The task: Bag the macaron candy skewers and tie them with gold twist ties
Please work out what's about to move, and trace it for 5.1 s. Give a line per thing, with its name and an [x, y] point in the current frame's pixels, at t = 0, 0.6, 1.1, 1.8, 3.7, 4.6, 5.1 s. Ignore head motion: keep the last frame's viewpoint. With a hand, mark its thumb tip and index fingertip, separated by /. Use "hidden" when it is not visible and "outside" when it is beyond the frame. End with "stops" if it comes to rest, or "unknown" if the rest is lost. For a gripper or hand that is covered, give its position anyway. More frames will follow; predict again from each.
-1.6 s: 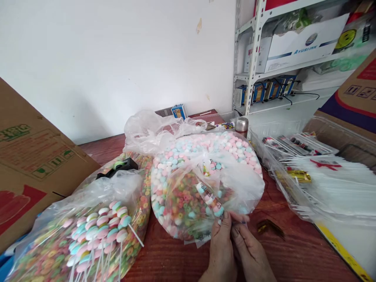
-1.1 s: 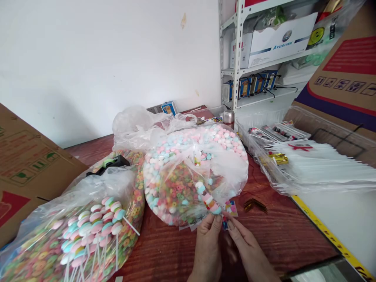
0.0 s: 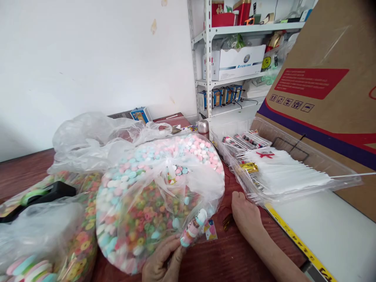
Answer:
bagged macaron candy skewer: [193, 228] [210, 220] [209, 219] [206, 210] hidden hidden hidden
gold twist tie: hidden [201, 227] [200, 235] [203, 234] hidden hidden hidden
clear printed candy sleeve: hidden hidden hidden hidden [187, 248] [198, 256] [193, 265]
left hand: [184, 248]/[185, 243] [192, 242]/[198, 236] [193, 240]/[199, 233] [200, 236]/[206, 230] outside [193, 257]/[196, 252] [190, 264]/[191, 255]
right hand: [240, 199]/[233, 204] [201, 243]/[201, 253] [201, 239]/[201, 250] [208, 238]/[204, 239] [203, 230]/[202, 230] [220, 263]/[220, 236] [212, 263]/[210, 267]

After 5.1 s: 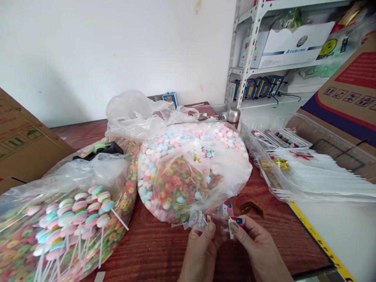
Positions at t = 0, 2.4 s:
right hand: [232, 225]/[229, 229] [47, 279]/[56, 279]

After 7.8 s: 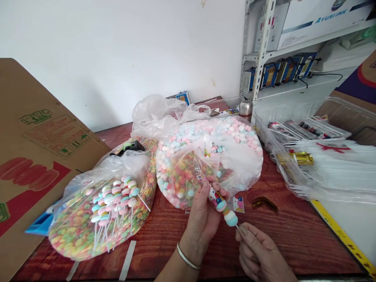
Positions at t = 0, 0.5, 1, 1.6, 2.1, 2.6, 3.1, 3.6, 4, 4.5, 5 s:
clear printed candy sleeve: [209, 186] [210, 188] [214, 186] [212, 187] [227, 186] [224, 189] [209, 186] [229, 190] [240, 186] [238, 184] [229, 178]
macaron candy skewer: [222, 206] [223, 206] [224, 201] [219, 196] [228, 190] [226, 193] [210, 189] [227, 191] [238, 187] [235, 186] [228, 182]
left hand: [206, 182]/[210, 180] [208, 181]/[214, 188] [220, 191]/[229, 195] [225, 190]/[227, 188] [232, 207]/[241, 200] [232, 211]/[240, 205] [220, 204]/[221, 206] [216, 200]/[218, 197] [223, 198]/[229, 195] [222, 197]/[226, 194] [226, 194]/[228, 195]
right hand: [241, 227]/[238, 242] [242, 234]/[237, 230] unknown

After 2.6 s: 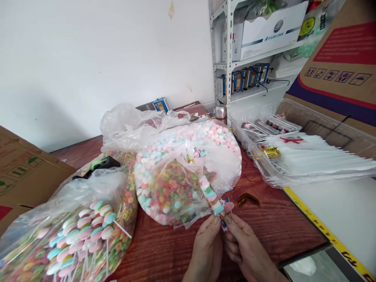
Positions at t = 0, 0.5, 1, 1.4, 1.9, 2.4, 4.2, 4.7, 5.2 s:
clear printed candy sleeve: [211, 196] [195, 195] [215, 195] [225, 189] [223, 188] [214, 183] [195, 240] hidden hidden
macaron candy skewer: [213, 199] [196, 199] [214, 197] [223, 191] [221, 190] [214, 188] [197, 252] hidden hidden
clear printed candy sleeve: [197, 216] [197, 216] [197, 216] [197, 216] [197, 216] [197, 216] [197, 216] [197, 216] [208, 211]
left hand: [220, 217]/[227, 209] [208, 213]/[209, 214] [204, 208]/[206, 205] [210, 205]/[216, 201] [209, 204]/[213, 200] [213, 201]/[215, 201] [194, 265]/[211, 238] unknown
right hand: [225, 217]/[223, 224] [248, 199]/[244, 199] [256, 180]/[249, 184] [219, 205]/[221, 214] [216, 204]/[217, 212] [218, 202]/[214, 200] unknown

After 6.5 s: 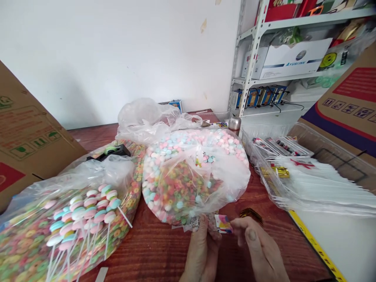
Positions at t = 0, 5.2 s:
clear printed candy sleeve: [210, 224] [198, 209]
left hand: [205, 214]/[207, 220] [202, 202]/[203, 207]

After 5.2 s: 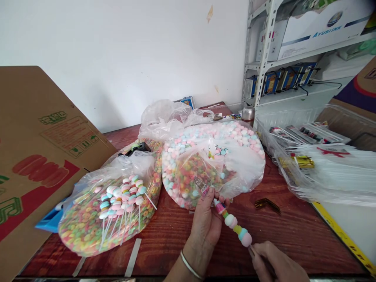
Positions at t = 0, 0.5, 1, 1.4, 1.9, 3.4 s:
clear printed candy sleeve: [210, 193] [209, 195] [214, 199] [218, 201] stops
macaron candy skewer: hidden [229, 223] [227, 220] [231, 217] [226, 209] [224, 206]
left hand: [213, 188]/[214, 193] [208, 186]/[215, 188] [213, 190]/[220, 198] [223, 196]/[231, 206] [215, 186]/[218, 181] [230, 198]/[235, 197]

